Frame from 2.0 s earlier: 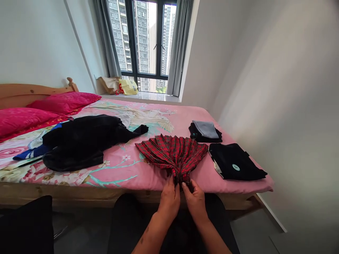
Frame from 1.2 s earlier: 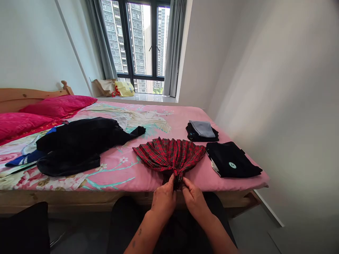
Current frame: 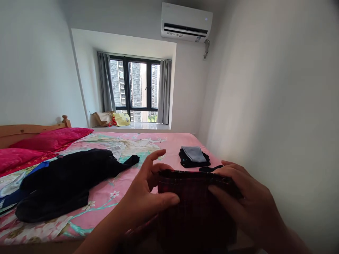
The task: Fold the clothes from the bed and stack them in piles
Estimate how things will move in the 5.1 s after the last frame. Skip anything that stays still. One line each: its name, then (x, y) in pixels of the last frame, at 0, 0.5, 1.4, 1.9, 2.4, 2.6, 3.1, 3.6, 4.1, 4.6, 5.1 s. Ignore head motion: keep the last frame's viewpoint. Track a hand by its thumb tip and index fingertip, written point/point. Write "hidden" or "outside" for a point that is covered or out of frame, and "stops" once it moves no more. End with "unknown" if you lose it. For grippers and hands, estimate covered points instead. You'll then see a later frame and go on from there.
red plaid pleated skirt: (193, 215) (193, 210) (182, 221) (183, 201) (203, 186) (187, 189) (150, 154) (149, 203) (149, 202) (153, 203) (153, 203)
left hand: (179, 199)/(168, 155) (190, 187)/(187, 181) (182, 193)/(175, 186) (169, 212)/(174, 196) (166, 227)/(170, 223) (157, 211)/(163, 209) (120, 170)/(125, 165) (116, 230)/(131, 216) (123, 237)/(136, 218) (133, 201)/(138, 196) (137, 182)/(142, 180)
right hand: (212, 183)/(212, 178) (214, 176)/(210, 163) (180, 186)/(184, 185) (187, 150)/(189, 149) unknown

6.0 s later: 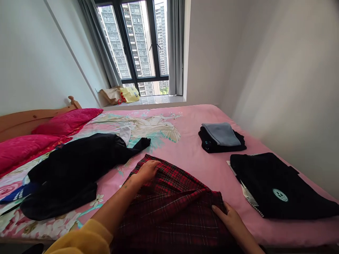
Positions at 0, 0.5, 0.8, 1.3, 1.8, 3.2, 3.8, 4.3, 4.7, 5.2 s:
red plaid pleated skirt: (169, 208) (174, 206) (169, 212) (168, 214) (166, 215) (252, 245) (248, 200) (171, 162) (193, 196) (193, 201)
left hand: (157, 168)/(161, 164) (158, 165)/(161, 163) (147, 173)/(151, 173) (139, 199)/(141, 193) (122, 234)/(132, 224) (107, 253)/(116, 240) outside outside outside (226, 253)/(205, 205)

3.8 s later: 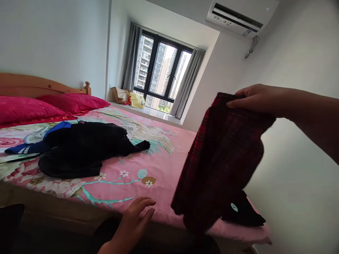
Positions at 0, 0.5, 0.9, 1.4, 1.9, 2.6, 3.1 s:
red plaid pleated skirt: (222, 159) (176, 159) (179, 193) (183, 191) (162, 187) (168, 185) (168, 185)
left hand: (151, 208)/(154, 204) (126, 191)/(127, 188) (149, 210)/(149, 209) (199, 224)/(190, 197) (191, 248)/(185, 222) (164, 188)/(165, 180) (164, 186)/(165, 179)
right hand: (230, 102)/(233, 108) (217, 157)/(216, 160) (217, 199)/(216, 201) (218, 193)/(218, 191) (167, 171)/(169, 168) (183, 207)/(184, 205) (180, 206)/(179, 205)

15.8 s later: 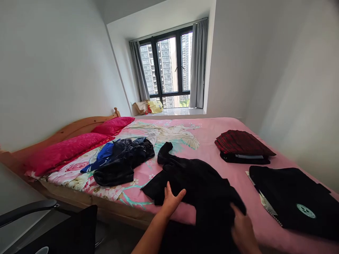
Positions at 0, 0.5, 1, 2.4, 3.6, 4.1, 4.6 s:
black garment with white label: (215, 205) hidden hidden outside hidden hidden outside
black long-sleeved garment: (169, 176) (142, 167) (120, 160) stops

